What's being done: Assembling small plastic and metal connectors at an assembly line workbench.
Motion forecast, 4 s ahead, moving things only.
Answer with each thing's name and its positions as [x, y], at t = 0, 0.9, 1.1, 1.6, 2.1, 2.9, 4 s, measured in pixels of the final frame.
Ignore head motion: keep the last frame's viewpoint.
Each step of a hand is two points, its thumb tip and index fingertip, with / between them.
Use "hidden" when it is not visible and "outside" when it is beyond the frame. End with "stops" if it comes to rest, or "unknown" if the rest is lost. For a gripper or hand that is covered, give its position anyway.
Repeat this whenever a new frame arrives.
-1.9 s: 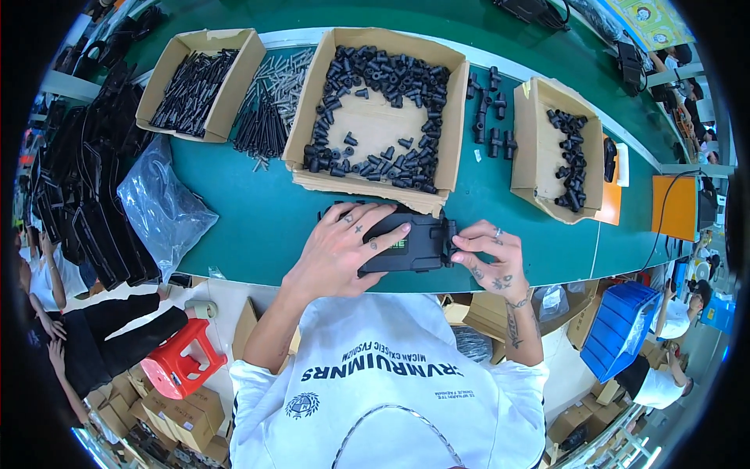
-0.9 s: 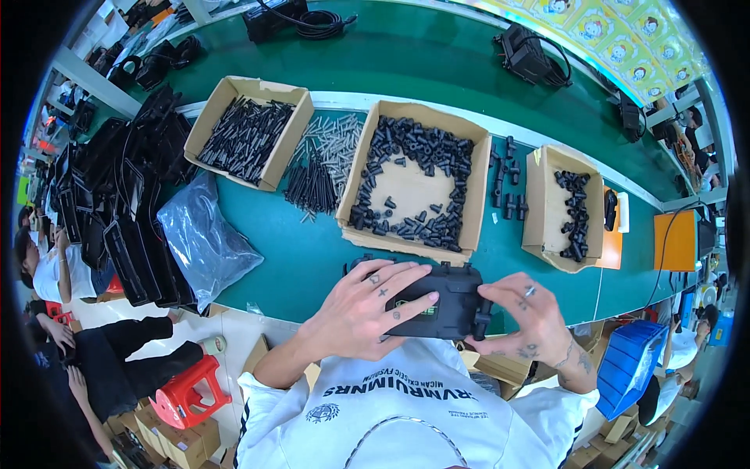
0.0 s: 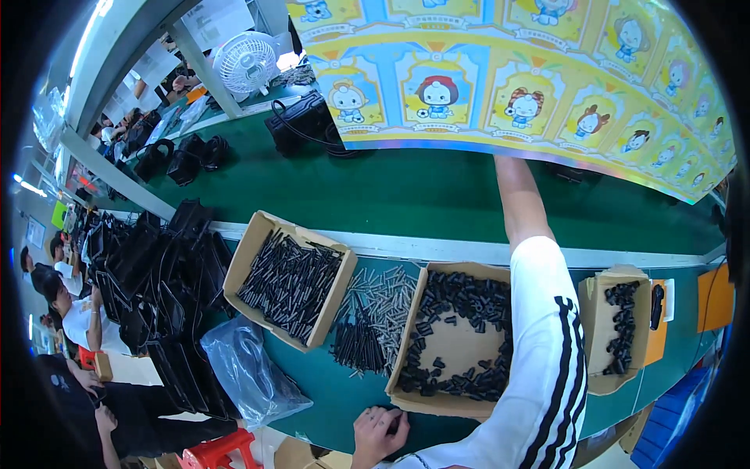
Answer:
long black pin: hidden hidden hidden hidden hidden [451, 446] [452, 418]
long black pin: hidden hidden hidden hidden hidden [456, 432] [462, 406]
small metal spring: hidden hidden hidden hidden [359, 366] [377, 415] hidden
left hand: [405, 415]/[400, 414] [396, 408]/[394, 411] [374, 378]/[371, 372] [364, 337]/[359, 329] [345, 354]/[345, 345] [438, 455]/[452, 439] [413, 429]/[409, 421]
right hand: [459, 116]/[466, 106] [561, 362]/[569, 338] [542, 390]/[550, 376] [507, 424]/[515, 420] [470, 438]/[477, 436] [474, 435]/[483, 431] [450, 421]/[456, 416]

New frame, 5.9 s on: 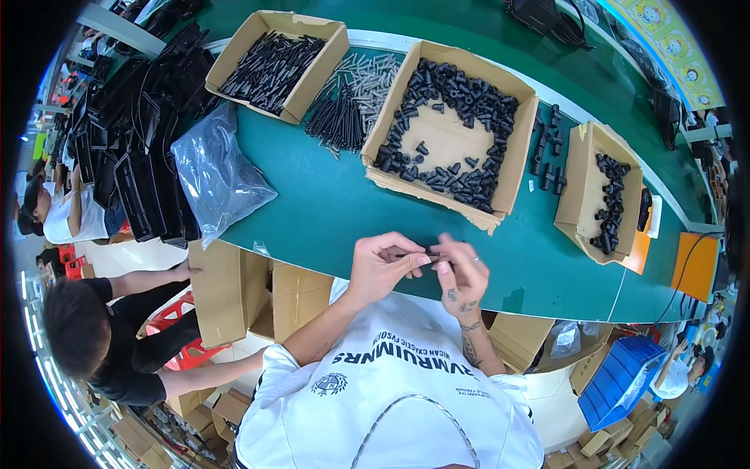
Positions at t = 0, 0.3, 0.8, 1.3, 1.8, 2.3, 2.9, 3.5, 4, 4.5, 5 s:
long black pin: [431, 258] [422, 253] [409, 245] hidden hidden hidden hidden hidden hidden hidden hidden
long black pin: hidden [464, 246] [460, 247] [463, 244] [460, 257] [445, 257] [434, 257] [432, 254] [430, 249] [416, 231] [423, 231]
small metal spring: hidden hidden hidden hidden hidden [335, 159] [333, 169] [343, 179] [377, 196] [403, 210] [415, 225]
left hand: [424, 256]/[422, 251] [430, 255]/[416, 254] [416, 248]/[422, 249] [268, 72]/[258, 75] [311, 143]/[300, 140] [336, 167]/[325, 160] [331, 182]/[326, 171] [338, 181]/[334, 178] [370, 202]/[382, 185] [404, 217]/[407, 215] [414, 230]/[421, 223]
right hand: [432, 261]/[435, 233] [424, 264]/[428, 249] [427, 258]/[430, 253] [444, 262]/[453, 249] [466, 268]/[466, 257] [456, 264]/[455, 258] [447, 265]/[446, 260] [447, 264]/[445, 258] [434, 261]/[437, 250] [425, 245]/[426, 237] [428, 242]/[435, 237]

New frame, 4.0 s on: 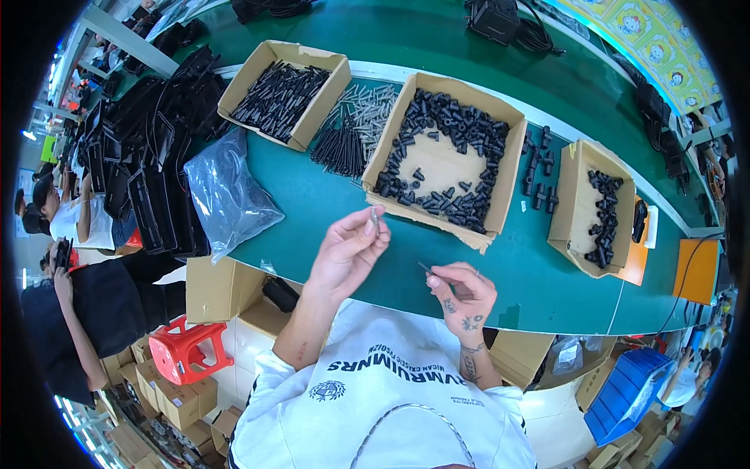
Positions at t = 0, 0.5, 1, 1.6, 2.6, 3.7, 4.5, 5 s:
long black pin: [425, 269] [411, 251] [418, 252] [416, 254] hidden hidden hidden hidden
small metal spring: [375, 219] [398, 232] [411, 246] [418, 263] hidden hidden hidden hidden
left hand: [369, 225]/[380, 209] [399, 238]/[402, 236] [410, 250]/[416, 244] [413, 265]/[420, 265] [366, 273]/[374, 264] [319, 214]/[323, 204] [331, 216]/[335, 210] [332, 220]/[336, 217]
right hand: [429, 279]/[432, 269] [420, 265]/[421, 256] [423, 261]/[429, 257] [412, 278]/[431, 270] [285, 113]/[285, 112] [366, 115]/[364, 111] [375, 164]/[367, 158] [351, 151]/[354, 130]

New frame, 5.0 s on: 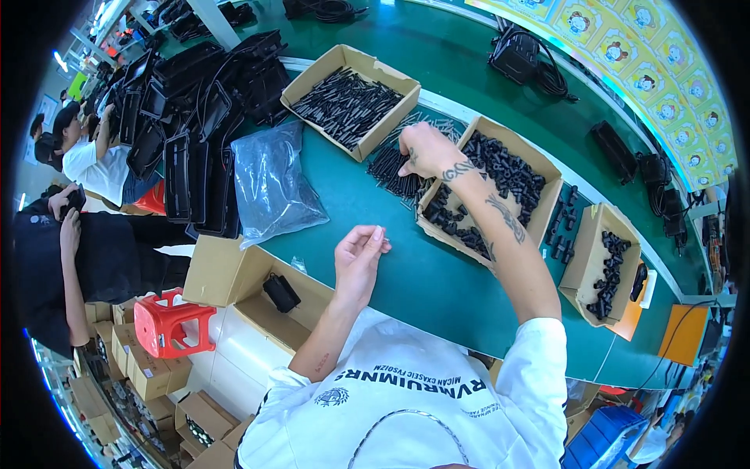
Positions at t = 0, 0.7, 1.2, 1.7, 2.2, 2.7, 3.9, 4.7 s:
black plastic T-connector: [555, 246] [555, 246] [555, 246] [555, 246] [555, 246] [555, 246] [555, 246] [515, 306]
long black pin: hidden [389, 198] [463, 267] [441, 234] [419, 234] hidden hidden hidden
left hand: [378, 232]/[381, 231] [364, 214]/[369, 208] [382, 192]/[386, 192] [382, 218]/[387, 218] [394, 232]/[397, 230] [397, 241]/[404, 230] [300, 118]/[296, 109] [575, 143]/[589, 136]
right hand: [402, 171]/[409, 152] [407, 182]/[404, 177] [477, 236]/[472, 223] [427, 237]/[432, 220] [416, 239]/[415, 224] [377, 259]/[377, 215] [541, 285]/[548, 276] [504, 316]/[524, 304]

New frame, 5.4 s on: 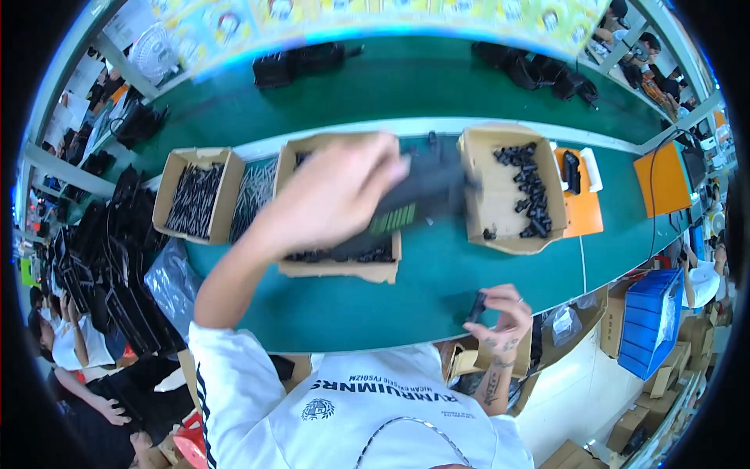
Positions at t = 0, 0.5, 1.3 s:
black plastic case with green logo: [398, 205] [369, 317] [367, 312]
black plastic T-connector: [477, 307] [447, 313] [417, 307]
left hand: [398, 167]/[388, 163] [371, 305]/[357, 281] [385, 335]/[376, 284]
right hand: [463, 324]/[485, 303] [446, 334]/[450, 308] [427, 323]/[413, 307]

